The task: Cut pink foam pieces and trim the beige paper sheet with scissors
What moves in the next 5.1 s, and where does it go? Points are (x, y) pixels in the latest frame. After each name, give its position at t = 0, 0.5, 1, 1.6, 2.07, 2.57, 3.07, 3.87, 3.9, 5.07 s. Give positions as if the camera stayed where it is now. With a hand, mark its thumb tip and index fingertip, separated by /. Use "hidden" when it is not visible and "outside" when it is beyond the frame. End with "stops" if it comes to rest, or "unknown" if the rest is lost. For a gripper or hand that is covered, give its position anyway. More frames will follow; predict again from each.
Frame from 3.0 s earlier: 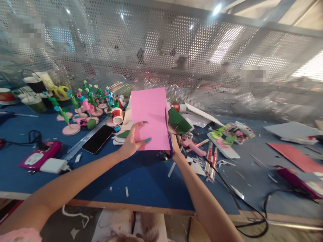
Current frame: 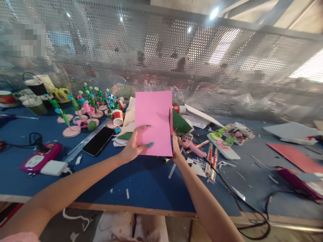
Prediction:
pink foam sheet: (154, 123) (155, 124) (157, 125) (158, 127) (159, 128) (161, 132) (162, 135) (141, 112) (142, 112) (150, 116)
blue-handled scissors: (172, 138) (172, 137) (173, 137) (175, 137) (176, 137) (179, 136) (181, 137) (166, 136) (166, 136) (170, 134)
narrow pink foam strip: hidden hidden hidden hidden hidden hidden hidden (177, 117) (178, 116) (137, 102)
left hand: (151, 144)/(147, 127) (150, 145)/(147, 127) (151, 145)/(148, 128) (152, 148)/(150, 130) (153, 150)/(150, 132) (154, 153)/(153, 136) (156, 155)/(154, 137) (142, 124)/(140, 108) (143, 123)/(141, 108) (153, 115)/(149, 112)
right hand: (164, 136)/(162, 138) (165, 135)/(162, 135) (165, 135)/(163, 134) (169, 135)/(164, 132) (171, 132)/(167, 134) (172, 133)/(167, 130) (172, 132)/(170, 133) (163, 134)/(163, 141) (164, 134)/(163, 141) (164, 132)/(168, 129)

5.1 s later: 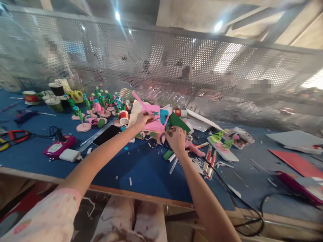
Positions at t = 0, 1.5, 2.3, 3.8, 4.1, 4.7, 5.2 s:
narrow pink foam strip: (142, 104) (159, 126) (150, 124) (150, 129) (149, 129) (150, 128) (147, 130)
left hand: (156, 115)/(153, 113) (148, 128)/(148, 132) (149, 132)/(146, 136) (148, 128)/(148, 124) (147, 126)/(148, 128) (148, 127)/(147, 125) (148, 133)/(151, 122)
right hand: (165, 131)/(169, 129) (159, 122)/(156, 125) (150, 129)/(152, 130) (151, 129)/(151, 135) (151, 130)/(149, 134) (152, 128)/(156, 126) (149, 130)/(151, 131)

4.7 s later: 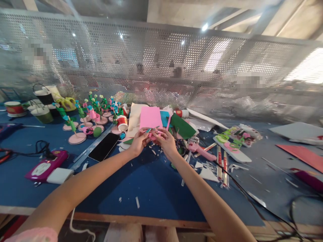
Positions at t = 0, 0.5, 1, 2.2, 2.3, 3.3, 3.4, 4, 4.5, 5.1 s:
narrow pink foam strip: (153, 134) (150, 136) (147, 133) (152, 134) (153, 134) (146, 134) (146, 136) (143, 132) (147, 137) (151, 137)
left hand: (151, 133)/(150, 130) (152, 140)/(154, 127) (154, 138)/(154, 132) (152, 134)/(151, 134) (152, 134)/(152, 132) (145, 124)/(143, 125) (145, 126)/(145, 126) (140, 119)/(139, 120) (147, 129)/(148, 126) (150, 129)/(150, 131)
right hand: (155, 134)/(159, 130) (153, 137)/(154, 137) (154, 134)/(157, 140) (153, 138)/(153, 139) (153, 137)/(154, 140) (148, 137)/(149, 142) (146, 138)/(148, 141) (145, 138)/(147, 144) (145, 140)/(147, 143) (152, 138)/(152, 142)

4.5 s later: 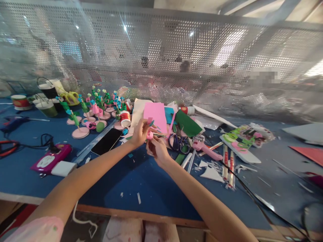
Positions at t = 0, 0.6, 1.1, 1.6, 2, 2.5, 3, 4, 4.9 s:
narrow pink foam strip: (150, 134) (155, 134) (150, 133) (156, 131) (160, 125) (164, 121) (163, 122) (170, 130) (172, 138)
left hand: (150, 125)/(152, 123) (154, 126)/(153, 128) (150, 123)/(151, 124) (158, 123)/(156, 123) (167, 134)/(166, 126) (162, 132)/(159, 125) (160, 130)/(157, 124) (164, 140)/(160, 137) (162, 145)/(163, 142)
right hand: (148, 137)/(150, 140) (155, 134)/(155, 139) (151, 134)/(151, 141) (158, 136)/(157, 142) (161, 134)/(159, 137) (157, 132)/(157, 138) (162, 132)/(158, 139) (166, 127)/(170, 140) (157, 135)/(163, 140)

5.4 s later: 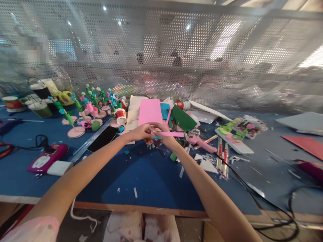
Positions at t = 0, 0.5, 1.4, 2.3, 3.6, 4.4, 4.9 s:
narrow pink foam strip: (169, 134) (167, 134) (166, 130) (166, 130) (168, 128) (167, 133) (167, 132)
left hand: (158, 138)/(157, 139) (156, 134)/(156, 130) (152, 127)/(151, 121) (152, 127)/(155, 124) (154, 130)/(154, 126) (153, 129)/(152, 128) (153, 128)/(151, 122)
right hand: (152, 131)/(148, 128) (155, 126)/(152, 123) (151, 130)/(154, 126) (153, 126)/(153, 131) (157, 123)/(160, 136) (152, 133)/(153, 130) (151, 132)/(153, 129)

